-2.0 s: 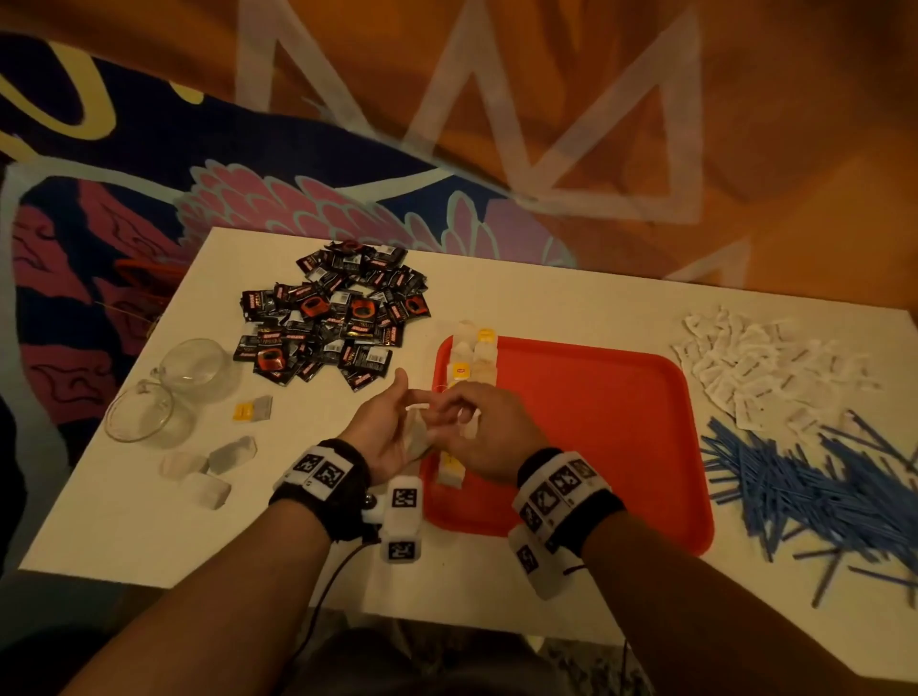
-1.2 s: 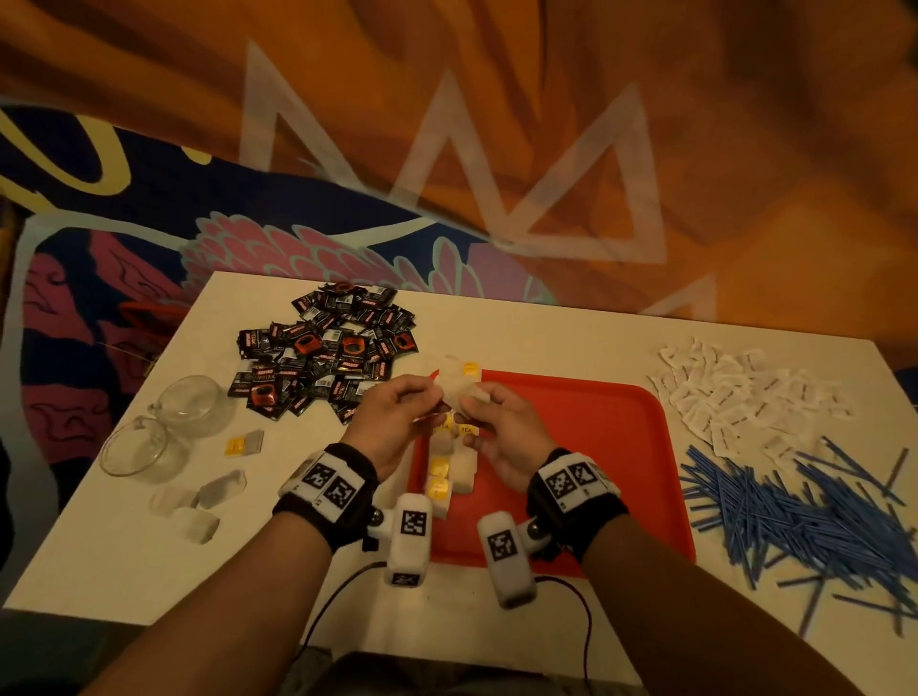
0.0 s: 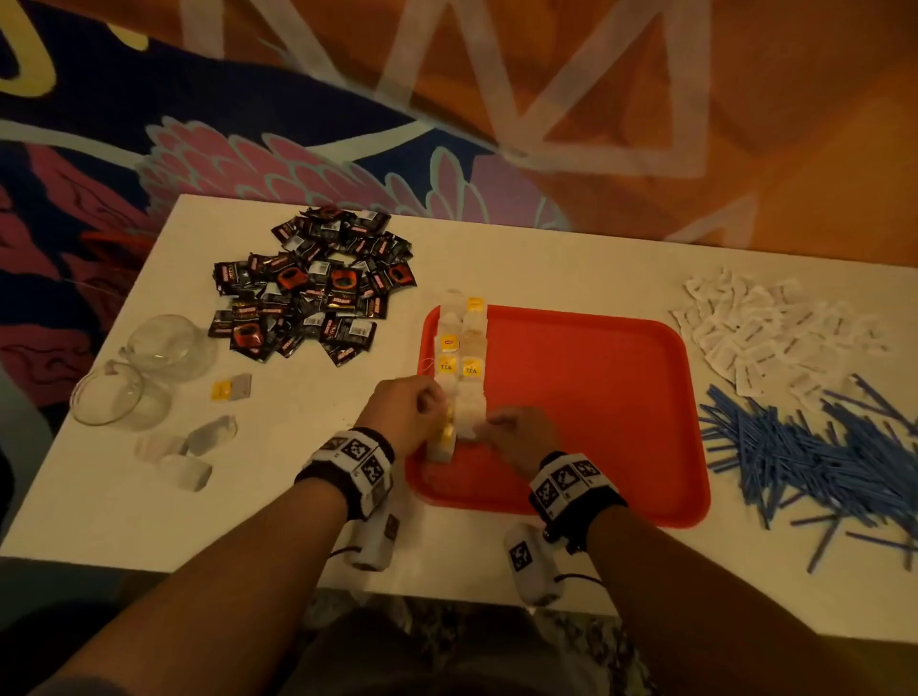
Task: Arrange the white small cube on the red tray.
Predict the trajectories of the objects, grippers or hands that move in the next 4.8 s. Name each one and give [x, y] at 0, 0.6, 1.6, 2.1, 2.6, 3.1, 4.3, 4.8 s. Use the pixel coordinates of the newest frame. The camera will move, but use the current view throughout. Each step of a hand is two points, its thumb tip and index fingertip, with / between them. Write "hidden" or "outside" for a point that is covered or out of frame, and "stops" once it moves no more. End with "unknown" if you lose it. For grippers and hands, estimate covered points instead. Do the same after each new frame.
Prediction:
white tea bag: [468, 422] [462, 448] [462, 440] [466, 432] stops
white tea bag with yellow tag: [231, 387] [231, 387] [231, 387] [231, 387] [231, 387] [227, 390] [228, 428] [198, 440]
white tea bag: [211, 435] [211, 435] [211, 435] [213, 430] [303, 441] [287, 440] [292, 431] [254, 433]
white tea bag: [159, 448] [159, 448] [159, 448] [150, 446] [253, 428] stops
left hand: [437, 406]/[444, 406] [436, 453]/[432, 443] [387, 443]/[385, 420] [232, 451]/[194, 434] [307, 469]/[292, 428] [235, 418]/[225, 382] [235, 438]/[207, 440] [192, 450]/[189, 448]
right hand: [473, 424]/[478, 428] [471, 445]/[475, 451] [457, 442]/[456, 419] [380, 434]/[377, 422] [349, 441]/[345, 434] [328, 435]/[326, 425] [318, 423]/[307, 417] [270, 426]/[260, 425]

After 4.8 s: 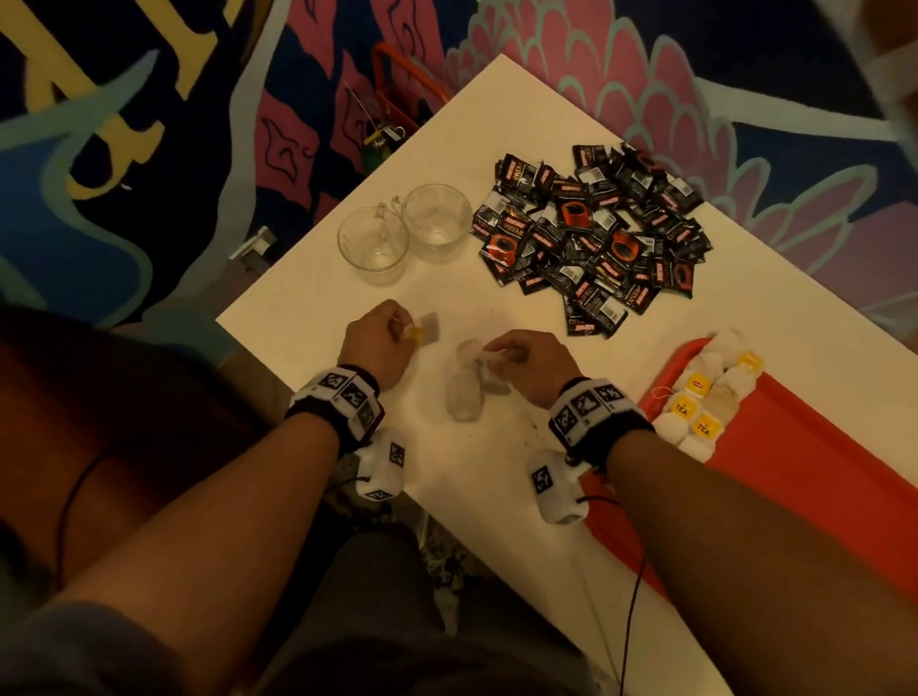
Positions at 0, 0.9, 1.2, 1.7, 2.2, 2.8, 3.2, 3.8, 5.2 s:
white tea bag with yellow tag: [422, 330] [478, 397] [506, 410] [687, 393] [868, 481] outside outside [664, 500] [679, 539]
white tea bag: [492, 367] [494, 361] [553, 363] [681, 443] [871, 551] [914, 596] hidden hidden [759, 474]
white tea bag: [470, 354] [491, 360] [545, 361] [643, 423] [785, 496] [816, 524] [787, 391] [620, 472] [689, 449]
white tea bag: [463, 393] [544, 379] [572, 375] [799, 515] outside outside outside hidden [883, 566]
left hand: [408, 334]/[409, 331] [465, 384]/[469, 386] [497, 394]/[503, 395] [637, 382]/[656, 380] [841, 457]/[857, 462] [893, 490]/[869, 499] [837, 419]/[807, 435] [626, 481]/[631, 474] [719, 377]/[725, 436]
right hand: [491, 361]/[484, 353] [498, 347]/[500, 346] [553, 350]/[551, 346] [653, 380]/[658, 387] [828, 469]/[853, 464] [888, 505]/outside [833, 444]/[858, 454] [671, 525]/[665, 525] [737, 455]/[761, 469]

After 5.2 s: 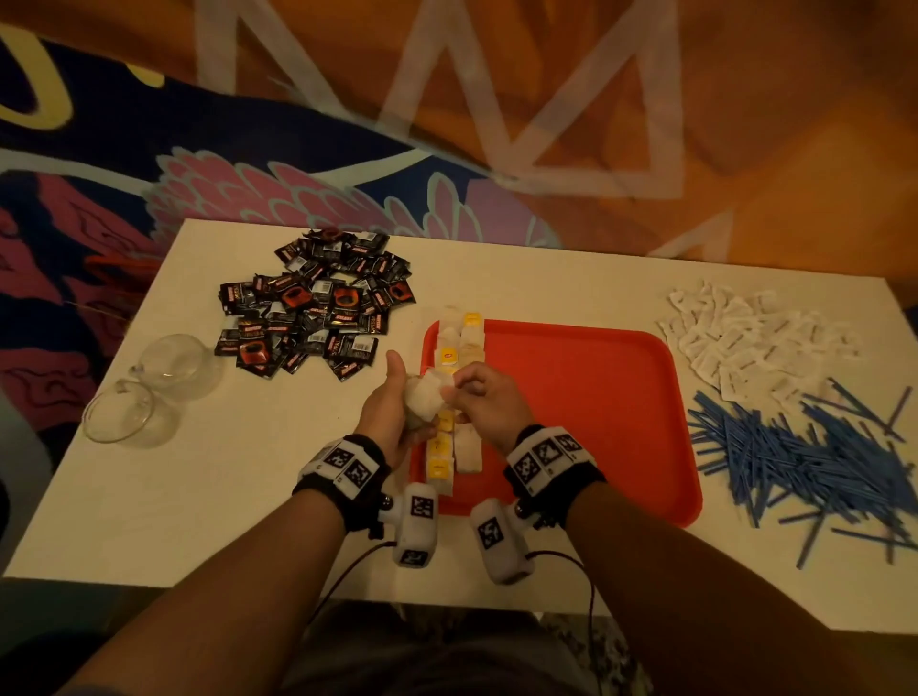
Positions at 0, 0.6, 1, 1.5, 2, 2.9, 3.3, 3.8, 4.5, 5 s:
white tea bag with yellow tag: [440, 472] [440, 472] [440, 472] [442, 467] [444, 461] [450, 442] stops
white tea bag: [427, 395] [449, 384] [471, 463] [468, 475] [466, 474] [469, 460] stops
white tea bag: [417, 406] [412, 362] [422, 444] [428, 484] hidden hidden [429, 405] [446, 363] [462, 370] [451, 394]
white tea bag: [417, 406] [412, 362] [422, 444] hidden hidden hidden [426, 409] [416, 356] [427, 357] [419, 376]
left hand: [393, 350]/[436, 382] [443, 360]/[441, 366] [430, 448]/[431, 444] [430, 494]/[438, 467] [438, 482]/[446, 450] [447, 449]/[449, 408] [429, 370]/[445, 389] [446, 356]/[454, 359] [455, 353]/[457, 347] [445, 372]/[448, 374]
right hand: [441, 390]/[450, 389] [447, 387]/[457, 391] [472, 462]/[479, 465] [473, 482]/[486, 472] [472, 471]/[459, 455] [470, 455]/[474, 408] [460, 403]/[462, 396] [453, 369]/[461, 356] [469, 363]/[473, 361] [458, 401]/[458, 400]

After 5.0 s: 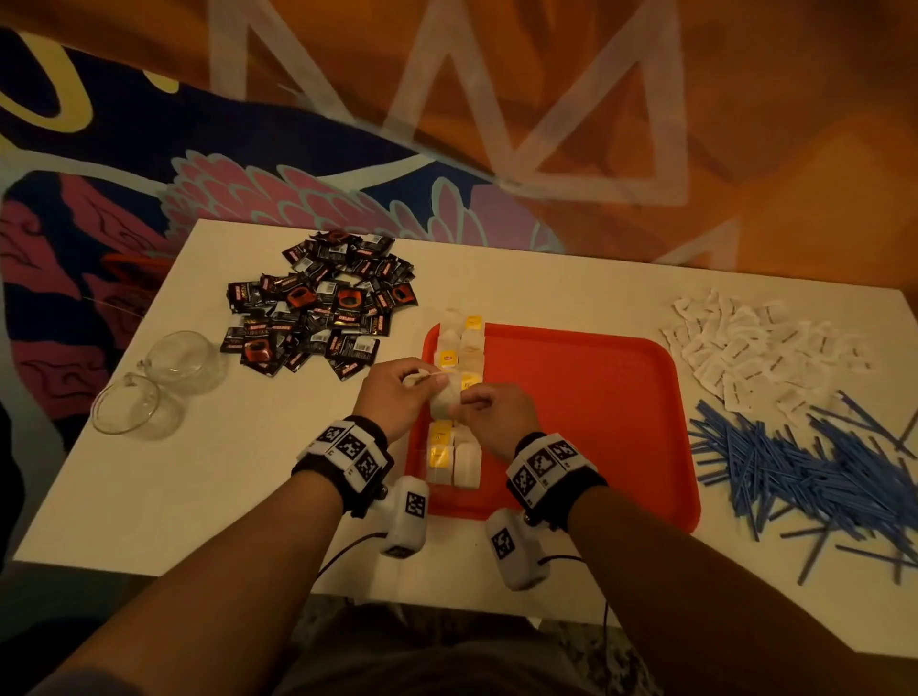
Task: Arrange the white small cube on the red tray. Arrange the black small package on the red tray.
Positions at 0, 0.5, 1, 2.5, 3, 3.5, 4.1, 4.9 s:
white tea bag: [446, 397] [442, 483] stops
white tea bag: [415, 379] [379, 431] [376, 431] [470, 478] [466, 488] [464, 486] [466, 477] [466, 477]
bunch of small black packets: [343, 347] [343, 347] [343, 347] [343, 347] [343, 347] [343, 347] [343, 347] [352, 329]
left hand: [441, 375]/[443, 377] [395, 426]/[402, 437] [395, 426]/[404, 438] [428, 476]/[433, 473] [434, 505]/[433, 495] [434, 481]/[441, 455] [439, 434]/[447, 406] [392, 359]/[381, 330]
right hand: [453, 405]/[453, 403] [461, 488]/[458, 480] [456, 485]/[455, 483] [477, 485]/[486, 491] [471, 489]/[482, 482] [470, 484]/[465, 455] [471, 455]/[471, 410] [470, 391]/[481, 361]

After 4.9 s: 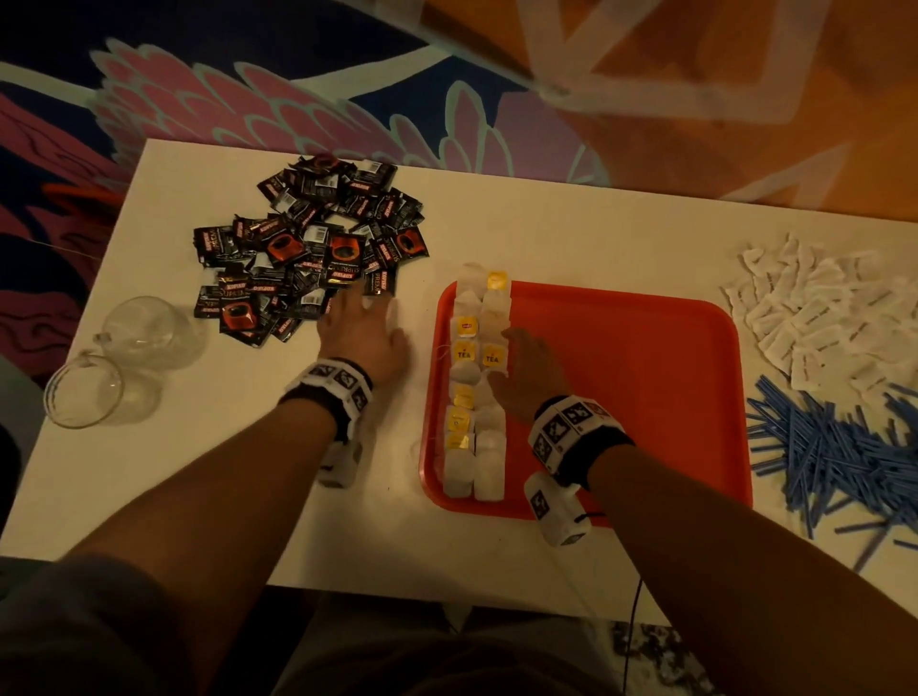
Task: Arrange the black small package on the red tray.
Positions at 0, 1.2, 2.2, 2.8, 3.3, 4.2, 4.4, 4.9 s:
bunch of small black packets: [349, 291] [332, 391] [329, 384] [338, 352] [417, 374] [552, 439] [557, 444] [576, 462]
left hand: [400, 329]/[385, 290] [329, 382]/[312, 366] [321, 380]/[312, 360] [330, 304]/[366, 328] [422, 317]/[445, 327] [598, 384]/[606, 354] [615, 407]/[626, 385] [696, 498]/[636, 403]
right hand: [493, 369]/[505, 330] [344, 410]/[328, 374] [319, 355]/[316, 356] [342, 328]/[344, 333] [429, 334]/[434, 304] [571, 537]/[515, 369] [568, 503]/[525, 383] [565, 524]/[531, 375]

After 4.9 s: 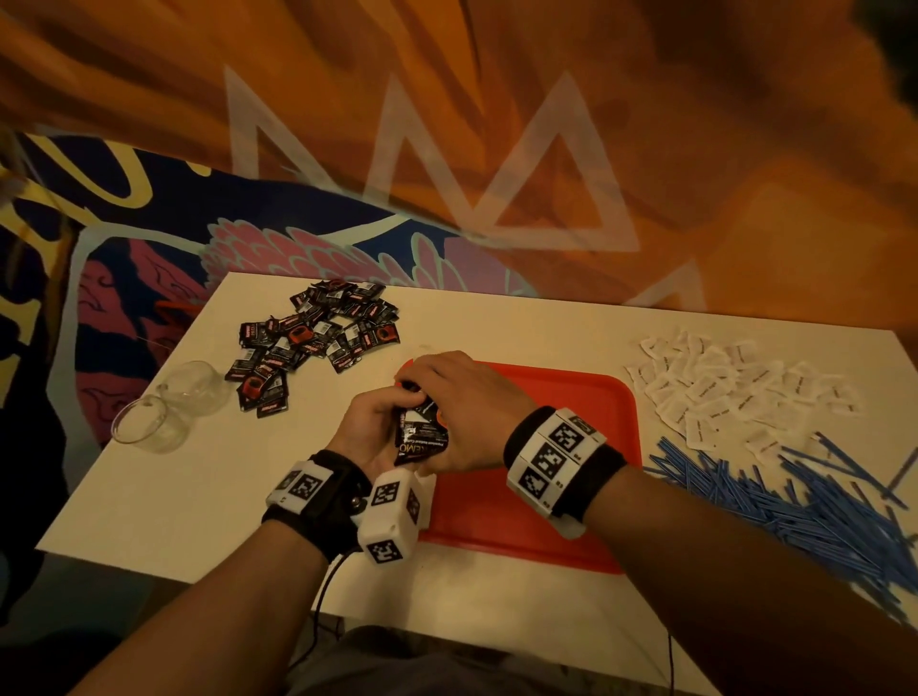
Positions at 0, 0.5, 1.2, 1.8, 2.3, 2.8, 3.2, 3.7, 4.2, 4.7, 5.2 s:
bunch of small black packets: [419, 428] [401, 397] [369, 385] [342, 375] [353, 369] [362, 373] [360, 368] [350, 365] [362, 368] stops
left hand: [437, 406]/[449, 384] [412, 374]/[429, 369] [371, 366]/[386, 361] [344, 351]/[370, 358] [350, 356]/[360, 348] [348, 366]/[361, 352] [354, 366]/[359, 345] [337, 330]/[358, 334] [357, 354]/[367, 343] [350, 364]/[365, 351] [353, 351]/[361, 343]
right hand: [411, 472]/[398, 374] [395, 390]/[429, 369] [366, 391]/[386, 361] [374, 358]/[361, 339] [401, 344]/[398, 321] [384, 360]/[374, 348] [367, 363]/[374, 336] [339, 368]/[344, 329] [352, 354]/[380, 344] [384, 363]/[393, 349] [365, 374]/[377, 341]

